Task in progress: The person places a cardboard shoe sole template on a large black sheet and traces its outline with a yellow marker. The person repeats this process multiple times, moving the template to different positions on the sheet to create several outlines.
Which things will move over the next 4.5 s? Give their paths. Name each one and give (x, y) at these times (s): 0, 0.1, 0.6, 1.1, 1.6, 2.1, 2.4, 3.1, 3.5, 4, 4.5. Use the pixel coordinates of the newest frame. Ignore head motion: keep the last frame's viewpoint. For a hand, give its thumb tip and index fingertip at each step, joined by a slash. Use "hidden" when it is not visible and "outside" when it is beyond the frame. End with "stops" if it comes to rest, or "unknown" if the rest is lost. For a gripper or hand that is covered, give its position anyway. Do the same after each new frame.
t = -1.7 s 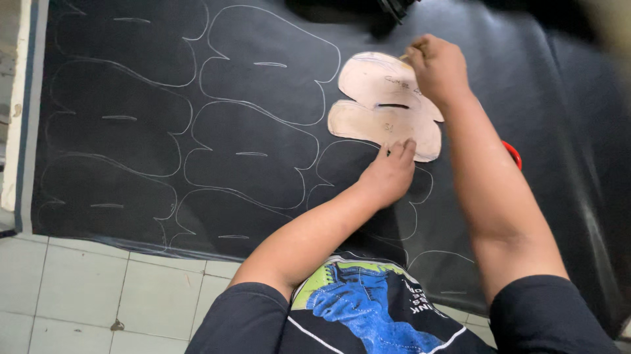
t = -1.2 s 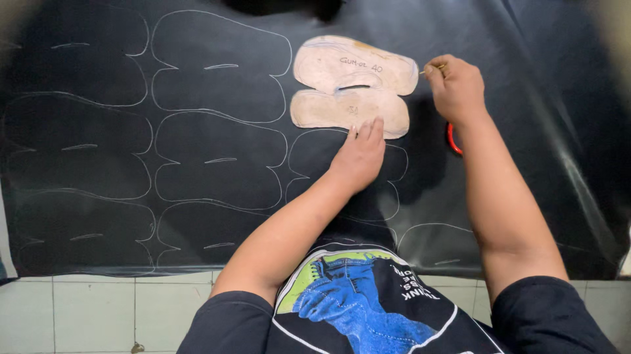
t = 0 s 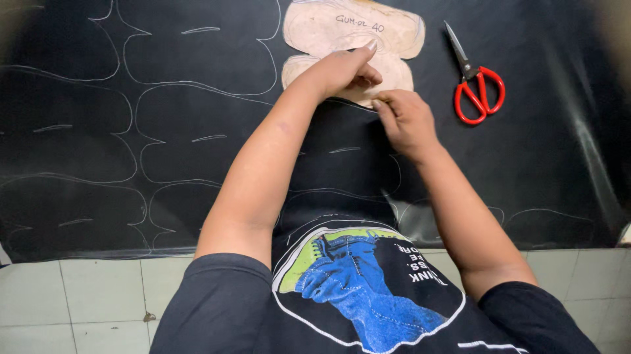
cardboard shoe sole template: (352, 49) (352, 49) (350, 50) (351, 51) (349, 49) (350, 49) (344, 43) (248, 161) (214, 194) (220, 199) (435, 130)
thin yellow marker: (379, 101) (364, 98) (356, 51) (384, 44) (352, 51) (426, 42) (424, 81) hidden hidden hidden hidden
red-handled scissors: (470, 76) (470, 76) (470, 76) (470, 76) (470, 76) (470, 76) (470, 76) (482, 87) (456, 85) (286, 160) (292, 161)
left hand: (372, 45)/(377, 80) (372, 48)/(378, 81) (371, 105)/(373, 99) (372, 104)/(373, 101) (370, 105)/(372, 100) (370, 101)/(371, 95) (299, 70)/(277, 51) (233, 207)/(225, 193) (210, 250)/(198, 236) (220, 260)/(210, 244) (366, 169)/(354, 144)
right hand: (376, 104)/(377, 100) (361, 103)/(362, 97) (369, 48)/(366, 48) (379, 38)/(383, 40) (355, 50)/(353, 47) (425, 45)/(422, 44) (409, 87)/(413, 76) (453, 90)/(473, 67) (438, 69)/(448, 60) (297, 153)/(299, 139) (490, 162)/(491, 152)

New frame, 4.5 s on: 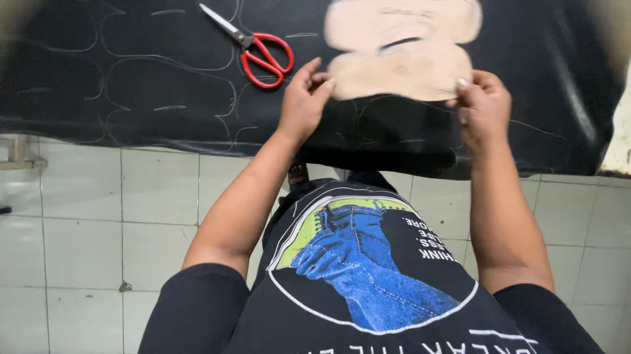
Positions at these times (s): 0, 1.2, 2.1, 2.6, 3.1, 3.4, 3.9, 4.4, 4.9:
cardboard shoe sole template: (401, 44) (415, 53) (412, 51) (411, 52) (411, 51) (411, 51) (410, 51) (410, 52) (418, 57)
left hand: (332, 83)/(323, 61) (353, 90)/(351, 71) (350, 88)/(348, 70) (349, 88)/(347, 71) (350, 88)/(347, 72) (350, 88)/(348, 71) (347, 89)/(354, 74) (409, 108)/(407, 89) (413, 113)/(414, 102)
right hand: (459, 84)/(460, 77) (454, 101)/(465, 90) (451, 105)/(462, 88) (451, 104)/(461, 88) (451, 104)/(461, 89) (452, 104)/(461, 88) (450, 105)/(460, 90) (408, 51)/(407, 51) (354, 68)/(357, 66)

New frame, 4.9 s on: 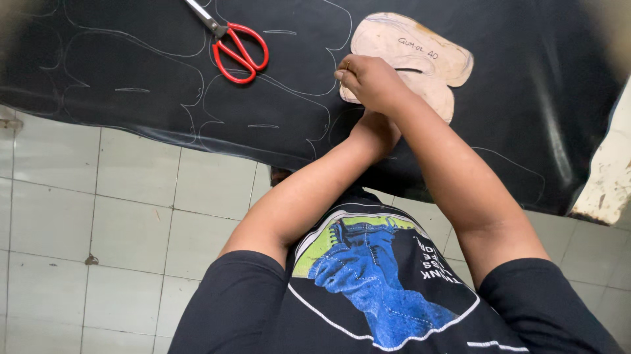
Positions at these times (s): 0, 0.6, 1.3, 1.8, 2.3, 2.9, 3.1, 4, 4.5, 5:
thin yellow marker: hidden hidden (411, 16) (484, 64) (461, 90) (423, 122) (391, 105) (415, 69) (436, 69) (404, 72)
left hand: (395, 126)/(399, 115) (409, 121)/(401, 101) (398, 127)/(404, 115) (387, 125)/(402, 109) (385, 123)/(400, 107) (391, 80)/(386, 95) (393, 70)/(390, 92) (380, 107)/(385, 101) (381, 108)/(388, 101) (377, 112)/(385, 99)
right hand: (337, 75)/(341, 72) (379, 60)/(381, 57) (413, 9)/(416, 10) (486, 59)/(486, 61) (461, 88)/(460, 88) (418, 122)/(420, 119) (388, 111)/(389, 105) (422, 65)/(418, 66) (434, 65)/(434, 66) (406, 68)/(404, 68)

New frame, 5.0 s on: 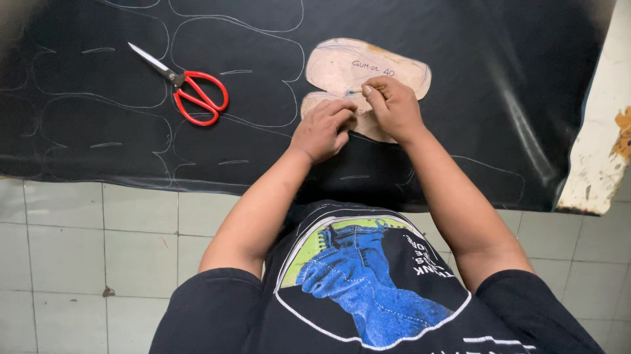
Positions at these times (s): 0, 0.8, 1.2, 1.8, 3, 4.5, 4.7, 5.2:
cardboard shoe sole template: (365, 88) (364, 95) (367, 97) outside (374, 6) (375, 4) (376, 4) (380, 7)
thin yellow marker: (366, 90) hidden hidden (443, 37) (443, 51) (436, 50) (437, 48) (372, 37)
left hand: (345, 131)/(352, 118) (346, 137)/(351, 123) (346, 137)/(350, 123) (317, 45)/(306, 20) (310, 44)/(306, 31) (322, 46)/(326, 42) (383, 65)/(385, 55) (401, 85)/(401, 62)
right hand: (367, 88)/(366, 86) (414, 126)/(409, 127) (407, 131)/(410, 130) (424, 41)/(435, 34) (422, 62)/(433, 41) (420, 60)/(432, 39) (421, 55)/(434, 35) (371, 31)/(372, 30)

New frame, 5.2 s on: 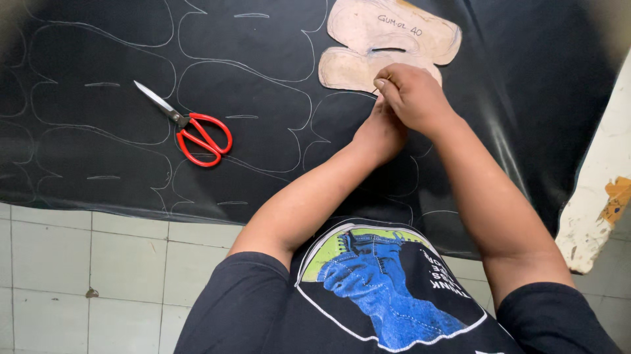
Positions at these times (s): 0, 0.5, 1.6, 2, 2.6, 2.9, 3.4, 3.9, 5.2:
thin yellow marker: (379, 88) (344, 82) outside outside outside outside outside outside (464, 60)
left hand: (402, 126)/(404, 103) (411, 126)/(417, 106) (412, 121)/(413, 106) (414, 106)/(418, 99) (412, 97)/(426, 80) (413, 90)/(435, 62) (416, 84)/(432, 62) (412, 92)/(420, 75) (414, 85)/(427, 66)
right hand: (378, 82)/(379, 80) (341, 82)/(344, 79) outside outside (531, 14)/outside outside outside outside (462, 58)/(461, 57)

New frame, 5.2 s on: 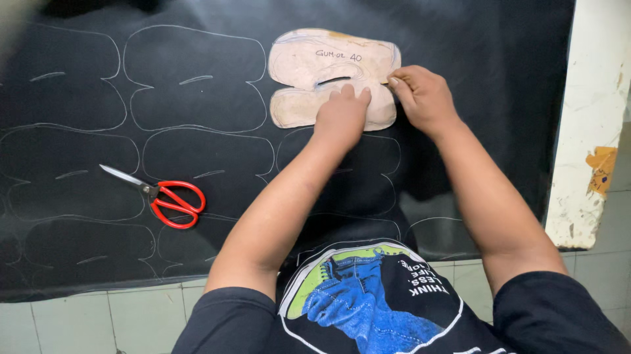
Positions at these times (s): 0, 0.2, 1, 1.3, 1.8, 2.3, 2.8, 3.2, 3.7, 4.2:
cardboard shoe sole template: (334, 80) (335, 81) (337, 79) (335, 80) (334, 80) (333, 80) (331, 80) (330, 80) (393, 129) (457, 160)
thin yellow marker: (393, 82) (405, 104) (369, 85) (355, 78) (343, 77) (333, 80) (333, 81) (409, 75) (472, 138) (526, 192)
left hand: (357, 111)/(365, 90) (360, 107)/(366, 94) (356, 85)/(356, 104) (356, 129)/(362, 117) (354, 135)/(360, 115) (354, 134)/(356, 118) (352, 135)/(356, 118) (350, 135)/(359, 112) (369, 196)/(379, 171) (375, 207)/(379, 182)
right hand: (391, 80)/(391, 79) (405, 107)/(404, 103) (341, 121)/(339, 115) (357, 74)/(354, 73) (346, 70)/(347, 71) (333, 80)/(332, 76) (340, 81)/(339, 78) (407, 76)/(403, 73) (424, 163)/(435, 167) (506, 189)/(510, 184)

